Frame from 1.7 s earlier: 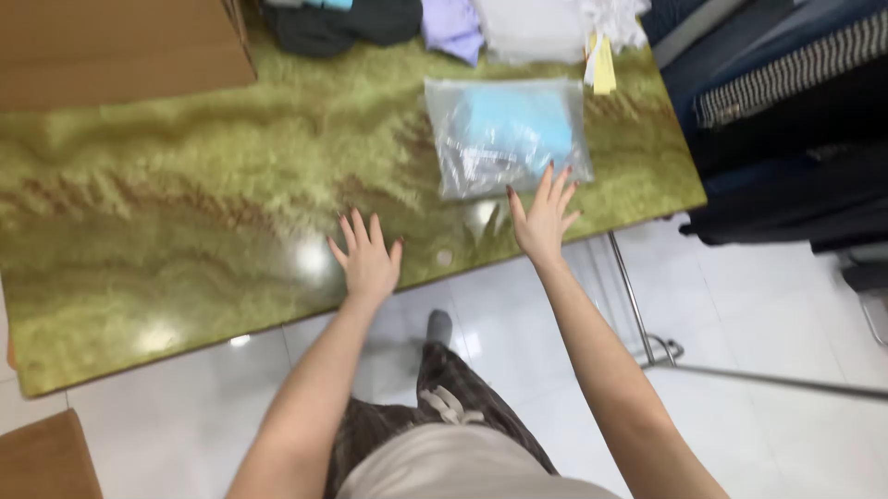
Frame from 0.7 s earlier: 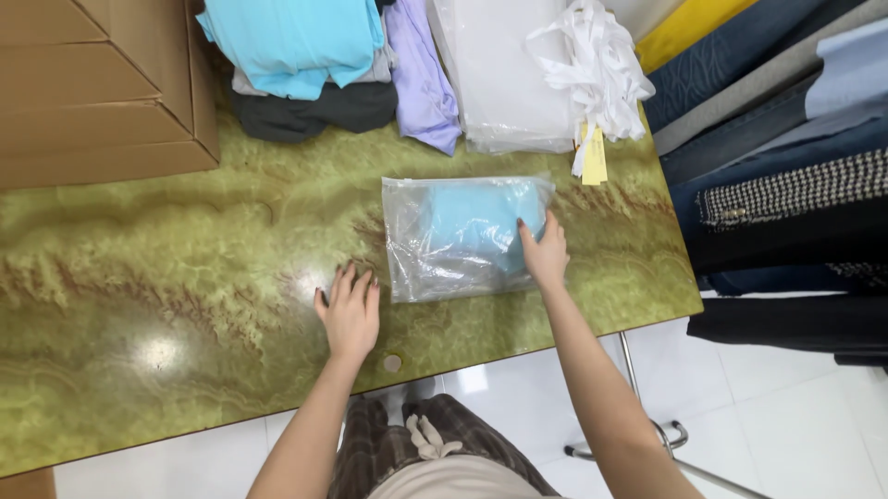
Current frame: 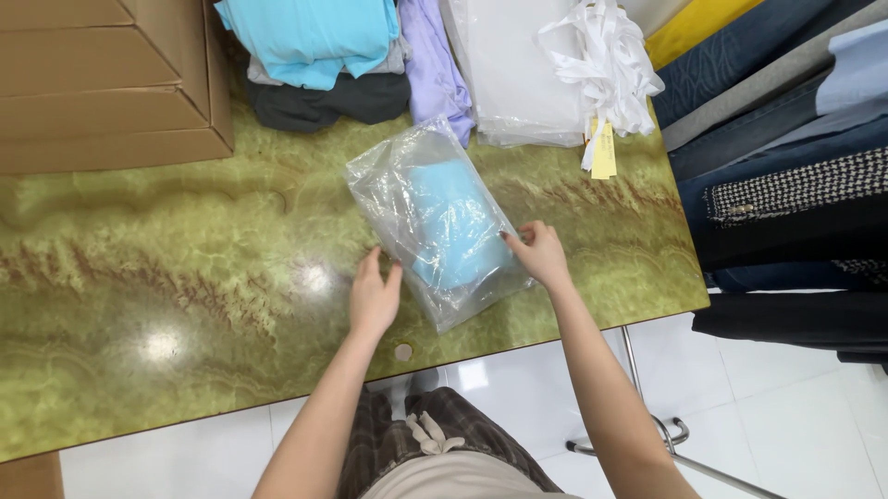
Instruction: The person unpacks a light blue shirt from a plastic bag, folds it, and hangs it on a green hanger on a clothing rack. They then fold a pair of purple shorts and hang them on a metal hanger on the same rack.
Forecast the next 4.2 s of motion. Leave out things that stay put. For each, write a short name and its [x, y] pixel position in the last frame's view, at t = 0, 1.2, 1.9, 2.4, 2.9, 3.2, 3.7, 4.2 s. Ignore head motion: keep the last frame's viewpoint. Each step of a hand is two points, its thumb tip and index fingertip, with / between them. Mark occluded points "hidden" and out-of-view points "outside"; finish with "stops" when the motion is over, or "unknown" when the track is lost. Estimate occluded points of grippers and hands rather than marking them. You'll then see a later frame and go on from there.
clear plastic zip bag: [434, 225] [375, 269] [371, 277] stops
left hand: [398, 262]/[379, 248] [286, 296]/[300, 297] [279, 304]/[296, 298] [295, 316]/[301, 315] [272, 317]/[280, 333] [247, 281]/[249, 277] [256, 234]/[259, 246] [236, 224]/[237, 228]
right hand: [503, 240]/[520, 232] [314, 355]/[326, 352] [304, 337]/[313, 337] [303, 335]/[312, 327] [340, 291]/[348, 299] [324, 302]/[333, 308] [311, 313]/[331, 322] [309, 312]/[330, 322]

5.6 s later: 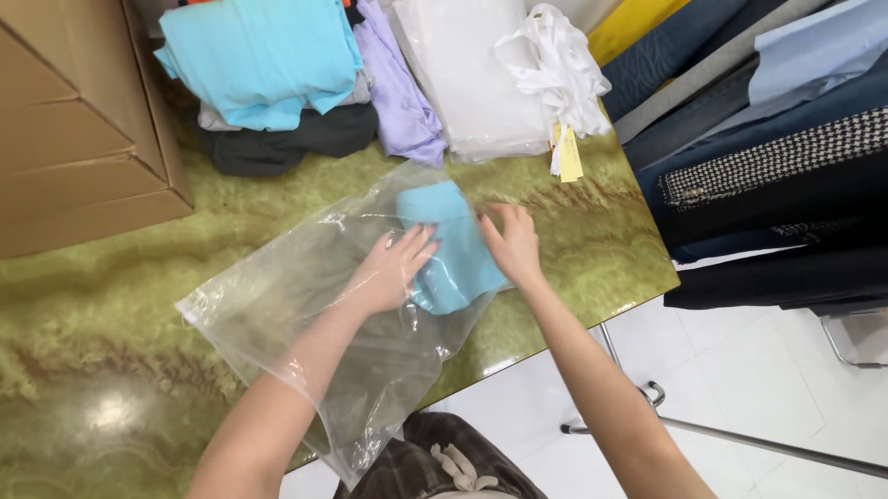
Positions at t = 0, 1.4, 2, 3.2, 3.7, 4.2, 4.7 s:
clear plastic zip bag: [354, 312] [374, 310] [375, 321] [358, 322] stops
light blue polo shirt: [450, 247] [317, 350] [164, 450] [39, 439] stops
left hand: [409, 291]/[436, 245] [361, 340]/[343, 310] [196, 415]/[160, 402] [260, 335]/[227, 311] stops
right hand: [481, 217]/[490, 211] [432, 248]/[437, 213] [385, 279]/[395, 242] [464, 285]/[479, 256] [382, 227]/[390, 194] [438, 245]/[454, 217] [476, 274]/[494, 248]

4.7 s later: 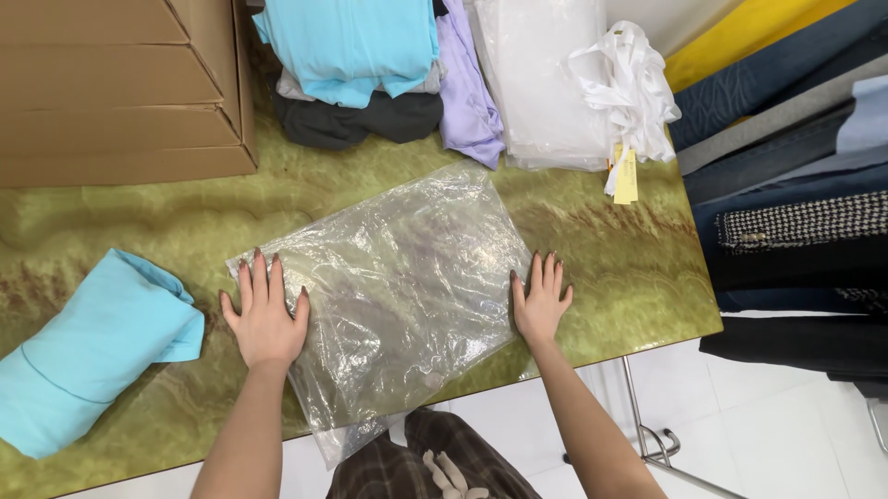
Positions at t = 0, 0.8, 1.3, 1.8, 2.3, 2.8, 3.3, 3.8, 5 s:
clear plastic zip bag: [390, 302] [391, 296] [438, 304] [466, 294] [405, 296] [391, 297] stops
left hand: [302, 293]/[276, 261] [308, 318]/[267, 300] [340, 291]/[324, 269] [358, 301]/[349, 266] [345, 296]/[341, 265] [317, 278]/[301, 244] [365, 296]/[354, 263] [363, 296]/[353, 262] [369, 291]/[359, 255]
right hand: [514, 277]/[537, 254] [523, 277]/[532, 268] [560, 291]/[564, 292] [580, 268]/[588, 268] [355, 327]/[365, 326] [357, 294]/[364, 274] [372, 271]/[389, 237] [373, 224]/[389, 188] [436, 271]/[454, 240]

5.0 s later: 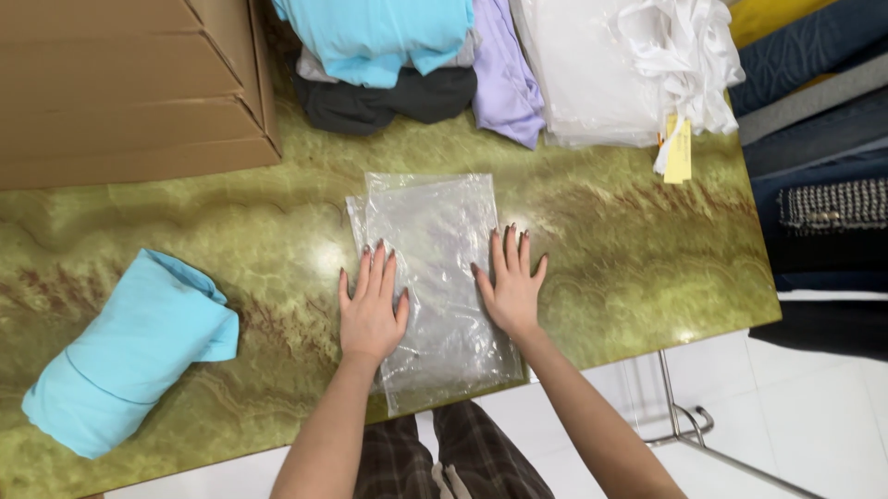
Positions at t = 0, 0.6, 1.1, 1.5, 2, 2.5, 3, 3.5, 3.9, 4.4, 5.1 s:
clear plastic zip bag: [436, 288] [436, 288] [432, 303] [495, 303] [633, 243] [610, 27] [599, 43] [593, 51] stops
light blue polo shirt: [132, 351] [132, 351] [132, 351] [132, 351] [132, 351] [132, 351] [132, 351] [132, 351] [142, 353] [178, 308] [450, 244]
left hand: [405, 292]/[394, 255] [402, 302]/[390, 266] [401, 308]/[384, 271] [414, 300]/[390, 265] [458, 261]/[433, 229] [469, 253]/[441, 222] [471, 249]/[444, 217] [451, 268]/[427, 236] [208, 387]/[133, 352] [135, 396]/[61, 356] [449, 287]/[427, 275]
right hand: [475, 269]/[493, 233] [501, 341]/[521, 316] [488, 313]/[491, 301] [563, 312]/[553, 294] [733, 217]/[711, 199] [688, 47]/[686, 43] [606, 88]/[615, 68] [537, 164]/[538, 139] [353, 299]/[341, 273] [316, 339]/[311, 313] [420, 270]/[448, 260]

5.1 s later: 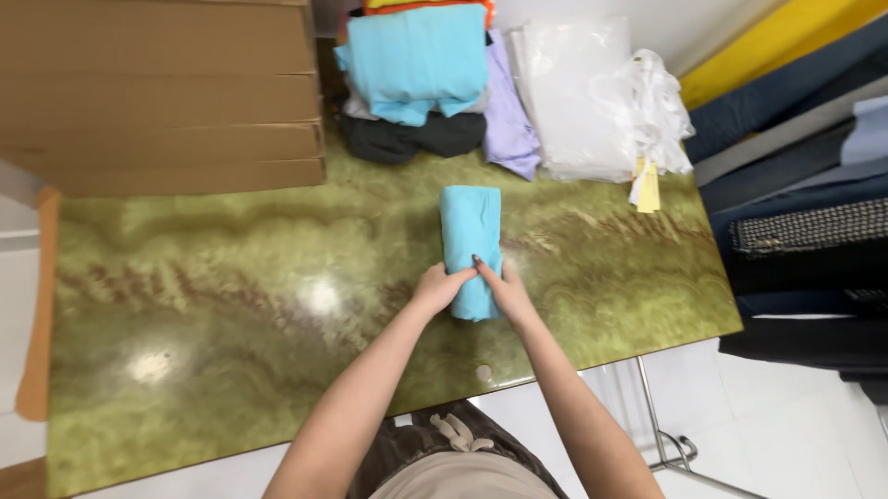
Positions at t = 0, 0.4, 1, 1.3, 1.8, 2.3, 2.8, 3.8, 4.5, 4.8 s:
light blue polo shirt: [472, 249] [448, 253] [430, 267] [430, 269] [397, 281] [383, 285] [410, 278] [433, 283] [444, 290] [422, 311]
left hand: [482, 274]/[456, 271] [440, 265]/[420, 262] [403, 264]/[398, 243] [422, 284]/[412, 250] [337, 296]/[331, 261] [393, 294]/[382, 262] [397, 290]/[387, 259] [406, 282]/[397, 253] [487, 263]/[482, 233] [469, 292]/[462, 260]
right hand: [464, 254]/[479, 253] [447, 272]/[452, 250] [429, 290]/[419, 274] [428, 284]/[436, 231] [470, 280]/[489, 232] [411, 287]/[430, 239] [542, 269]/[548, 245] [629, 259]/[647, 245] [569, 287]/[590, 255] [552, 316]/[573, 279]

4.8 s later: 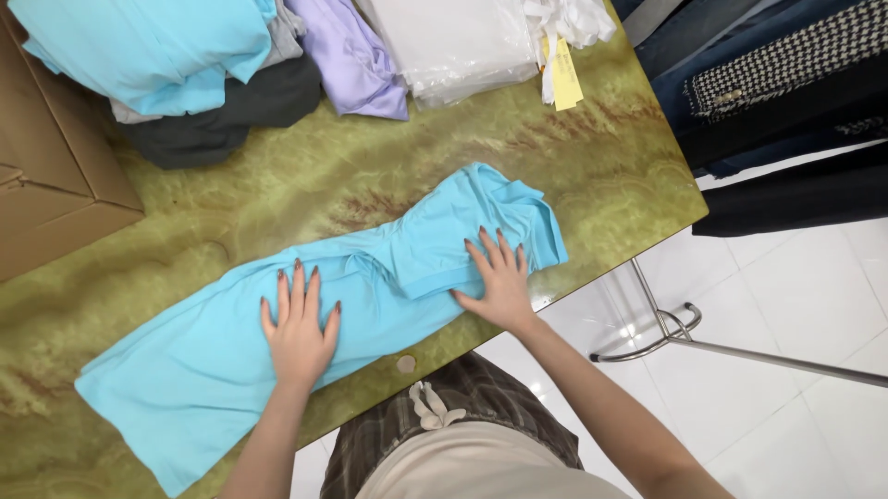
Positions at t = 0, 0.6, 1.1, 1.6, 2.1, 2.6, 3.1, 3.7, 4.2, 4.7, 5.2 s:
light blue polo shirt: [333, 312] [327, 327] [339, 303] [334, 310] [318, 304] [321, 298] [321, 302] [313, 302] [303, 299] [308, 300] [335, 298]
left hand: [338, 305]/[317, 271] [402, 289]/[406, 262] [350, 164]/[315, 154] [326, 250]/[312, 244] [286, 283]/[274, 286] [331, 211]/[314, 223] [325, 210]/[305, 218] [326, 200]/[321, 200] [402, 231]/[394, 220] [332, 191]/[291, 175] [276, 198]/[272, 194]
right hand: [452, 294]/[467, 244] [464, 258]/[461, 246] [413, 153]/[426, 111] [484, 242]/[497, 213] [426, 185]/[431, 150] [448, 190]/[456, 167] [428, 214]/[426, 198] [418, 216]/[416, 205] [385, 159]/[402, 166] [427, 209]/[434, 200] [524, 236]/[527, 231]

